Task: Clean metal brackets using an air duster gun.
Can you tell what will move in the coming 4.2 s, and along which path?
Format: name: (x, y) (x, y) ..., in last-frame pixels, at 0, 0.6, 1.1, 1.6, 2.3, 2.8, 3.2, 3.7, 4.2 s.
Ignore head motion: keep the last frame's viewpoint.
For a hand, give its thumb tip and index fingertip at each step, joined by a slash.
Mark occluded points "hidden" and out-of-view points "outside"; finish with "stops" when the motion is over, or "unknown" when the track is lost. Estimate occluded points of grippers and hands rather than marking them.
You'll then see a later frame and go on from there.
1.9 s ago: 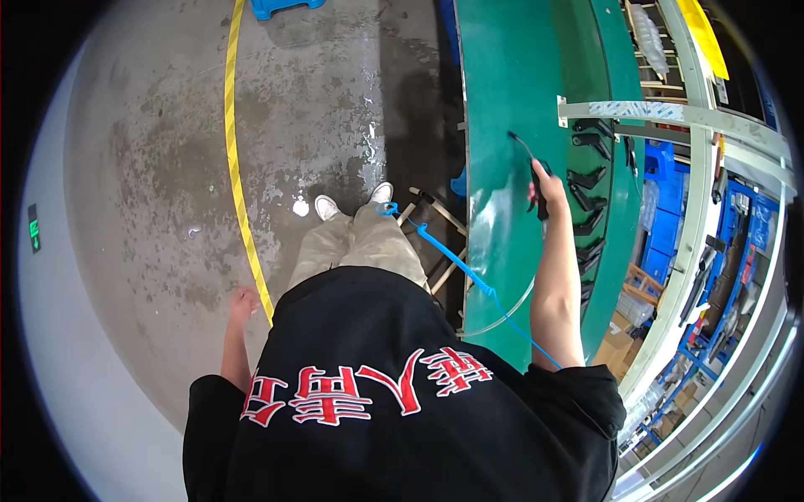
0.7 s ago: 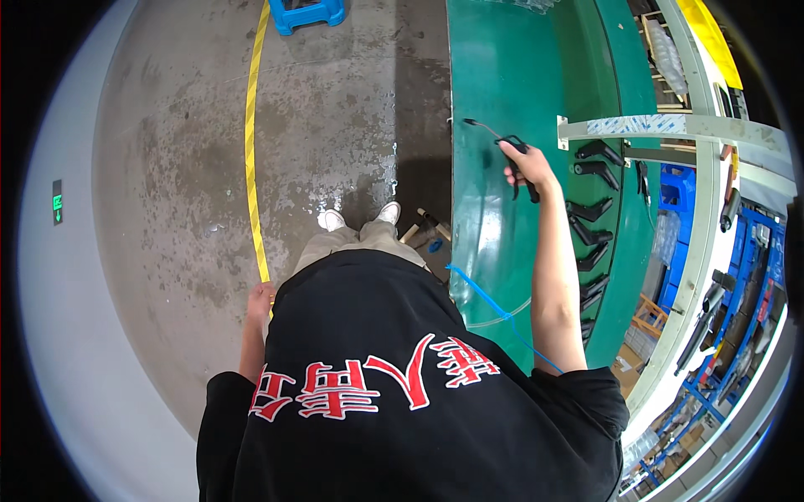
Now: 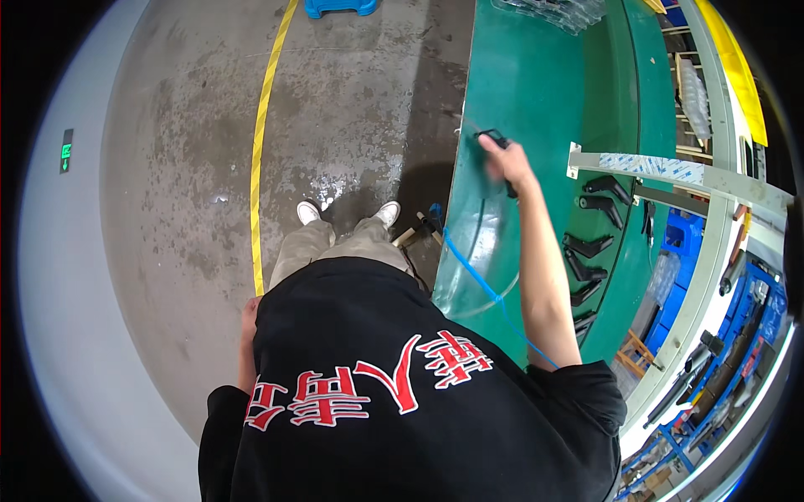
black air duster gun: (499, 148) (441, 206) (452, 196) (446, 151) (442, 187) (419, 240) (371, 252) (368, 244) (372, 242)
white scrap of tape: hidden hidden hidden (469, 116) (469, 116) (469, 116) (460, 134) (460, 132) hidden
left hand: (261, 299)/(263, 299) (236, 237)/(240, 239) (207, 214)/(212, 217) (199, 214)/(204, 215) (250, 142)/(257, 146) (455, 114)/(451, 127) (461, 130)/(459, 140) (454, 130)/(454, 135) (458, 119)/(457, 123)
right hand: (484, 138)/(488, 153) (429, 203)/(422, 221) (440, 187)/(433, 205) (432, 145)/(431, 167) (430, 177)/(425, 196) (415, 227)/(402, 234) (371, 239)/(357, 241) (370, 232)/(355, 234) (372, 231)/(358, 232)

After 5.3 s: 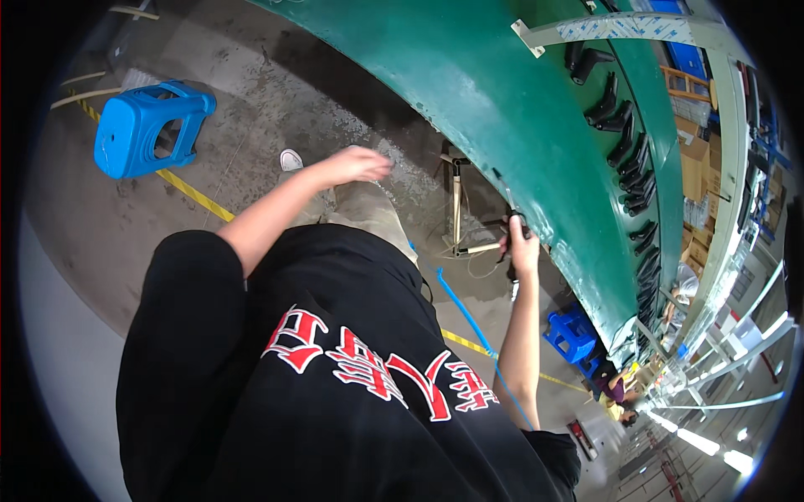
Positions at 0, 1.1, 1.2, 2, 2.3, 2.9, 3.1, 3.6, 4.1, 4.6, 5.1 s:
black air duster gun: (518, 230) (517, 156) (488, 157) (380, 201) (328, 148) (306, 132) (283, 134) (198, 139) (180, 154) (209, 249) (183, 243)
black angled metal bracket: hidden hidden hidden hidden hidden hidden outside hidden outside (236, 201) (306, 144)
left hand: (376, 157)/(384, 157) (259, 198)/(264, 197) (331, 128)/(345, 135) (131, 44)/(161, 25) unknown
right hand: (513, 220)/(506, 226) (523, 147)/(515, 159) (488, 148)/(477, 161) (374, 191)/(370, 211) (315, 145)/(322, 161) (295, 129)/(301, 139) (270, 129)/(275, 140) (193, 128)/(198, 136) (173, 123)/(193, 118) (179, 215)/(217, 212) (180, 227)/(195, 233)

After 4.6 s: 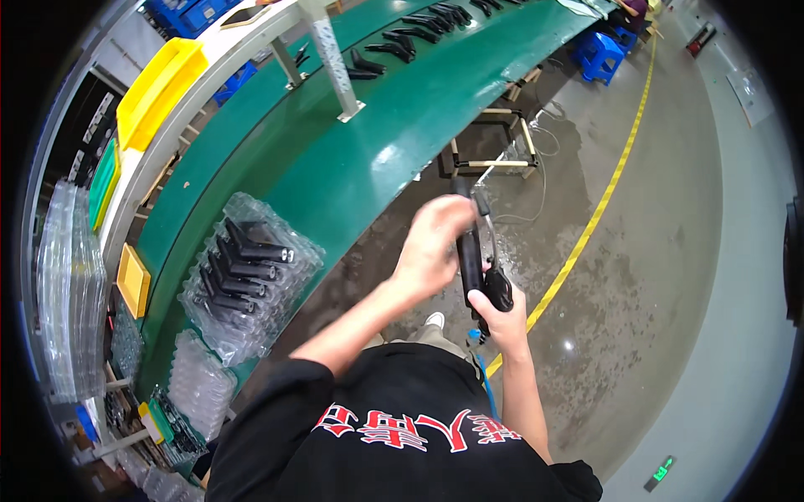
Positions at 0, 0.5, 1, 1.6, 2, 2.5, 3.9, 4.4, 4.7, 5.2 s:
black air duster gun: (496, 284) (492, 338) (490, 349) (490, 347) (489, 345) (489, 343) (499, 345) (504, 333) (513, 331) (524, 356)
black angled metal bracket: (467, 245) (441, 237) (455, 248) (449, 246) (450, 248) (452, 248) (454, 254) (454, 268) (456, 276) (458, 288)
left hand: (470, 243)/(467, 231) (454, 219)/(456, 231) (468, 233)/(469, 241) (458, 234)/(458, 239) (458, 237)/(458, 243) (460, 237)/(459, 242) (462, 241)/(459, 247) (455, 290)/(448, 291) (452, 300)/(445, 299) (435, 290)/(443, 284)
right hand: (469, 301)/(474, 276) (480, 335)/(488, 326) (481, 346)/(487, 343) (483, 345)/(489, 342) (482, 344)/(487, 341) (482, 343)/(489, 349) (489, 346)/(495, 353) (497, 334)/(500, 345) (505, 332)/(506, 343) (514, 357)/(514, 367)

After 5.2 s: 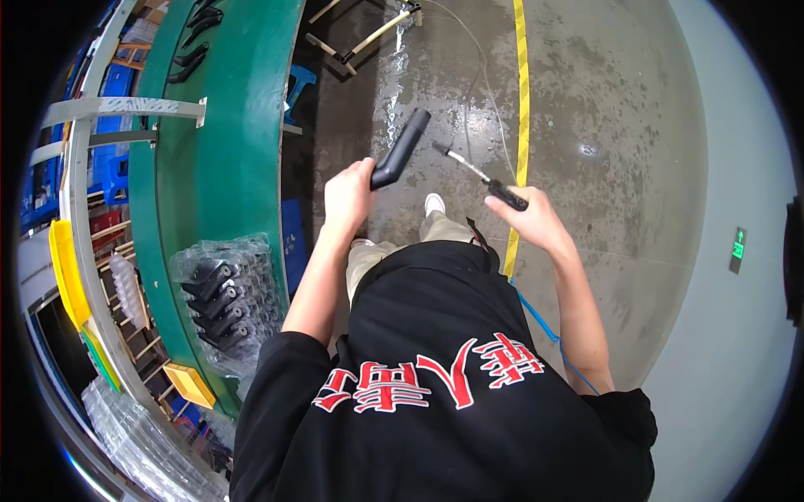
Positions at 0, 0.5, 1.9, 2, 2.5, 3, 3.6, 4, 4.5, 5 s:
black air duster gun: (506, 195) (501, 143) (475, 93) (474, 114) (461, 214) (460, 211) (481, 197) (475, 200) (476, 208) (508, 190)
black angled metal bracket: (388, 169) (409, 199) (379, 180) (353, 160) (340, 160) (333, 162) (313, 164) (354, 166) (349, 159) (356, 147)
left hand: (369, 188)/(369, 177) (418, 231)/(408, 231) (397, 184)/(388, 188) (389, 170)/(383, 177) (343, 136)/(347, 144) (342, 137)/(345, 145) (336, 161)/(343, 163) (384, 182)/(379, 174) (385, 160)/(376, 163) (386, 151)/(381, 144)
right hand: (494, 203)/(504, 213) (476, 155)/(467, 134) (446, 112)/(440, 100) (450, 135)/(448, 113) (453, 225)/(446, 197) (449, 218)/(448, 197) (470, 208)/(469, 187) (462, 213)/(460, 190) (465, 218)/(462, 194) (490, 203)/(491, 185)

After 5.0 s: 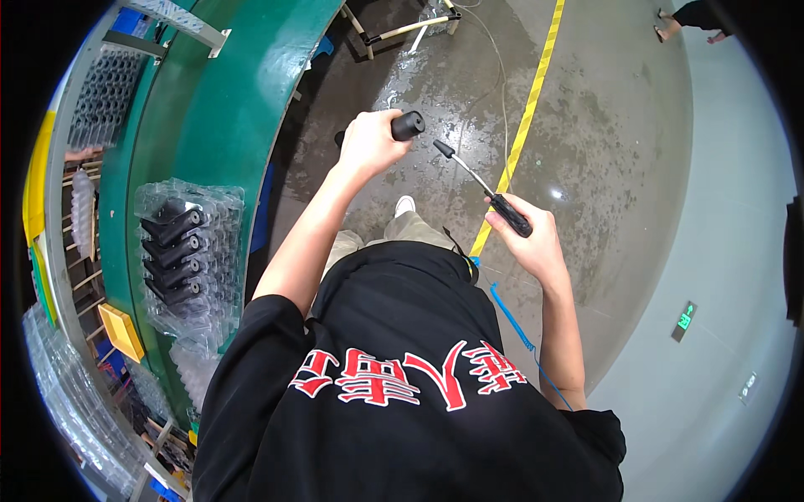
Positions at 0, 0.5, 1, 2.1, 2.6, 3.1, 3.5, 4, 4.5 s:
black air duster gun: (509, 215) (505, 205) (498, 203) (463, 119) (478, 153) (484, 164) (479, 131) (506, 147) (504, 184)
black angled metal bracket: (387, 129) (394, 141) (382, 131) (149, 94) outside stops
left hand: (401, 142)/(398, 134) (399, 154)/(399, 144) (402, 146)/(397, 142) (168, 97)/(174, 102) (207, 34)/(217, 33) (208, 48)/(210, 47) (163, 84)/(165, 78) (183, 288)/(178, 299) (169, 291)/(168, 293)
right hand: (490, 222)/(494, 205) (487, 213)/(489, 200) (484, 212)/(479, 196) (448, 128)/(453, 123) (459, 158)/(464, 162) (466, 160)/(471, 163) (464, 132)/(467, 138) (496, 152)/(498, 158) (492, 191)/(495, 194)

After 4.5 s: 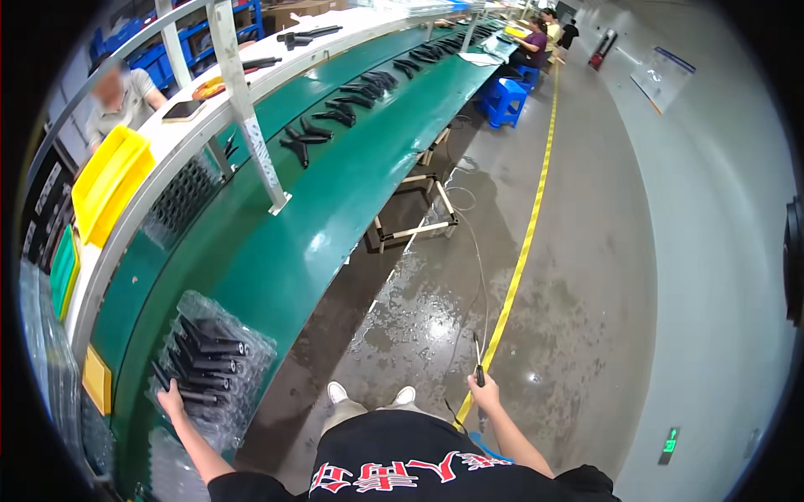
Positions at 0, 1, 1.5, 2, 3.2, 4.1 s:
black air duster gun: (480, 374) (431, 354) (443, 408) (444, 405) (445, 398) (448, 408)
black angled metal bracket: (176, 390) (391, 310) (386, 300) (386, 311) (381, 319) (397, 327)
left hand: (173, 386)/(169, 387) (394, 292)/(403, 301) (388, 282)/(391, 293) (388, 292)/(389, 299) (384, 298)/(388, 306) (402, 309)/(409, 326)
right hand: (470, 379)/(472, 382) (414, 357)/(419, 342) (431, 409)/(437, 407) (430, 407)/(441, 410) (441, 403)/(451, 406) (445, 414)/(455, 419)

